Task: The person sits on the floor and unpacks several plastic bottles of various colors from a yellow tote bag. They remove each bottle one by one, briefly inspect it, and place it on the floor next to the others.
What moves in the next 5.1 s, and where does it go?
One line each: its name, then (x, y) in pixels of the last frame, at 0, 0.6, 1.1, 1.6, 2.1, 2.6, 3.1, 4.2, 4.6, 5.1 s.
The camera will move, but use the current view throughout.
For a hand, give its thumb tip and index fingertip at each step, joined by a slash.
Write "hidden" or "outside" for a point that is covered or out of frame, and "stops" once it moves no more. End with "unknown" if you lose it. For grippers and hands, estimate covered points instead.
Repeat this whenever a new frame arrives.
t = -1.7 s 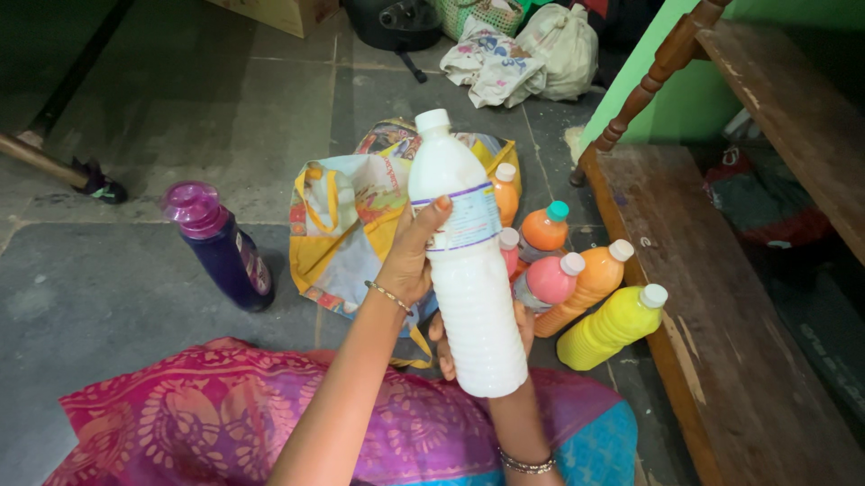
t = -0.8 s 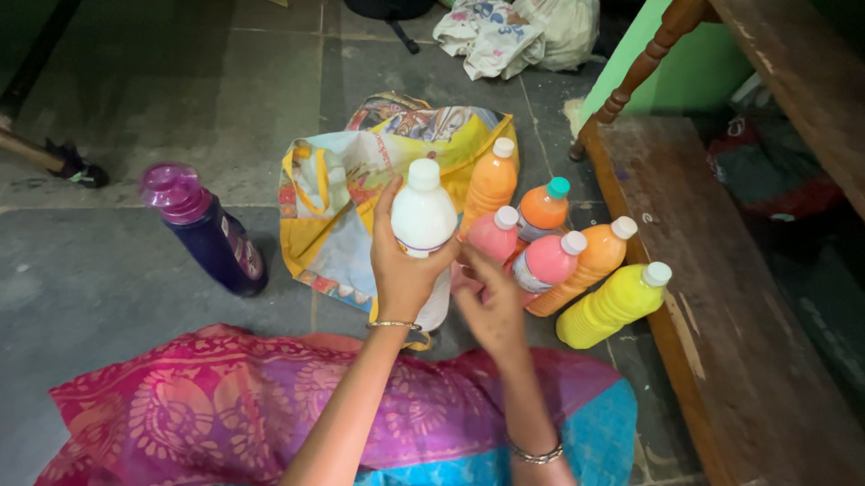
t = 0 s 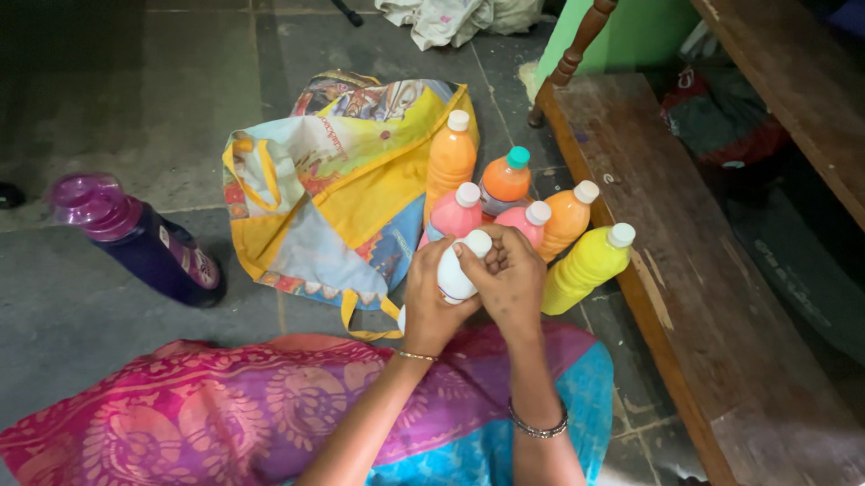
white plastic bottle: (454, 274) (469, 275) (479, 285) (474, 282) (477, 292) stops
yellow printed tote bag: (338, 189) (338, 189) (338, 189) (338, 189) (338, 189) (338, 189) (330, 178) (343, 171) (340, 174) (333, 176)
left hand: (485, 291)/(449, 238) (487, 303)/(465, 243) (493, 311)/(467, 247) (481, 303)/(452, 234) (421, 271)/(393, 216) (338, 257)/(311, 210) (285, 237)/(250, 210) (257, 232)/(242, 206) (248, 230)/(253, 220) (259, 223)/(218, 178)
right hand: (459, 246)/(476, 234) (476, 258)/(485, 234) (484, 271)/(494, 246) (481, 279)/(495, 242) (484, 254)/(499, 224) (368, 284)/(367, 260) (310, 278)/(300, 240) (354, 210)/(362, 190) (360, 203)/(375, 179) (366, 197)/(401, 156)

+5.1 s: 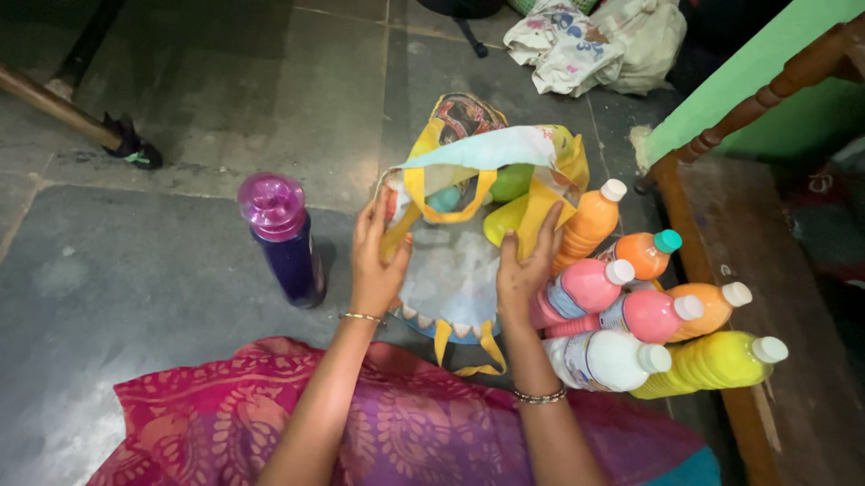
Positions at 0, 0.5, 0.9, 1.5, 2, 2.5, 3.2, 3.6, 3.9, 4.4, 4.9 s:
yellow printed tote bag: (473, 203) (475, 201) (471, 202) (478, 199) (476, 196) (480, 192) (477, 184) (477, 181) (480, 181) (471, 199) (468, 204)
yellow bottle with white label: (506, 221) (506, 221) (506, 221) hidden hidden hidden hidden (509, 208) (514, 208) (496, 241) (461, 273)
left hand: (406, 239)/(386, 188) (413, 244)/(394, 190) (464, 272)/(486, 228) (487, 293)/(488, 240) (484, 207)/(479, 174) (495, 189)/(487, 178) (483, 228)/(498, 208) (505, 237)/(492, 205) (520, 229)/(483, 204) (485, 275)/(451, 238) (440, 318)/(407, 273)
right hand: (509, 234)/(559, 203) (518, 244)/(564, 212) (536, 238)/(588, 202) (504, 254)/(541, 227) (494, 237)/(523, 200) (493, 253)/(502, 221) (508, 230)/(521, 199) (518, 241)/(519, 206) (517, 240)/(533, 205) (500, 260)/(519, 228) (477, 287)/(490, 248)

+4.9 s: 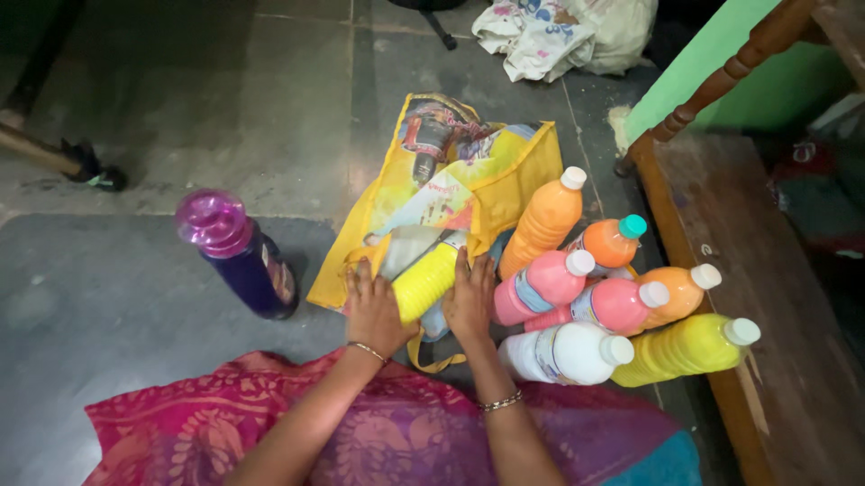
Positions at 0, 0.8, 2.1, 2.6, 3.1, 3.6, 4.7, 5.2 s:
yellow bottle with white label: (430, 277) (439, 257) (429, 274) (418, 252) (425, 256) (418, 243) (407, 223) (410, 196)
left hand: (417, 323)/(381, 280) (446, 289)/(414, 247) (412, 320)/(391, 271) (421, 303)/(379, 262) (425, 298)/(395, 247) (435, 289)/(385, 235) (435, 264)/(374, 203) (442, 234)/(404, 185)
right hand: (454, 288)/(464, 248) (460, 280)/(462, 249) (483, 258)/(489, 236) (411, 289)/(437, 243) (410, 288)/(444, 240) (430, 271)/(442, 238) (441, 255)/(438, 214) (441, 280)/(463, 208)

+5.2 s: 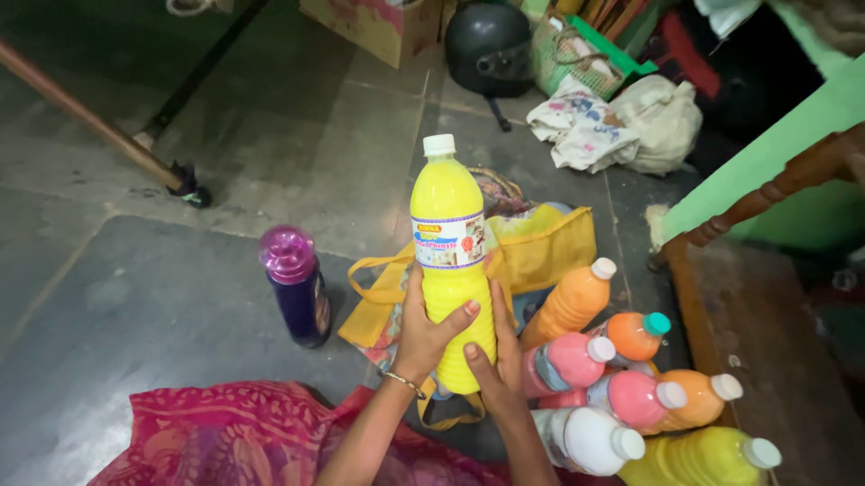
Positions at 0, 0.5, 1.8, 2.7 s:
yellow bottle with white label: (453, 266) (545, 277) (757, 318) (694, 314)
left hand: (475, 304)/(449, 255) (556, 293)/(537, 248) (722, 400)/(685, 324) (720, 350)/(677, 286)
right hand: (467, 345)/(496, 283) (529, 361)/(579, 287) (691, 389)/(772, 350) (655, 385)/(757, 376)

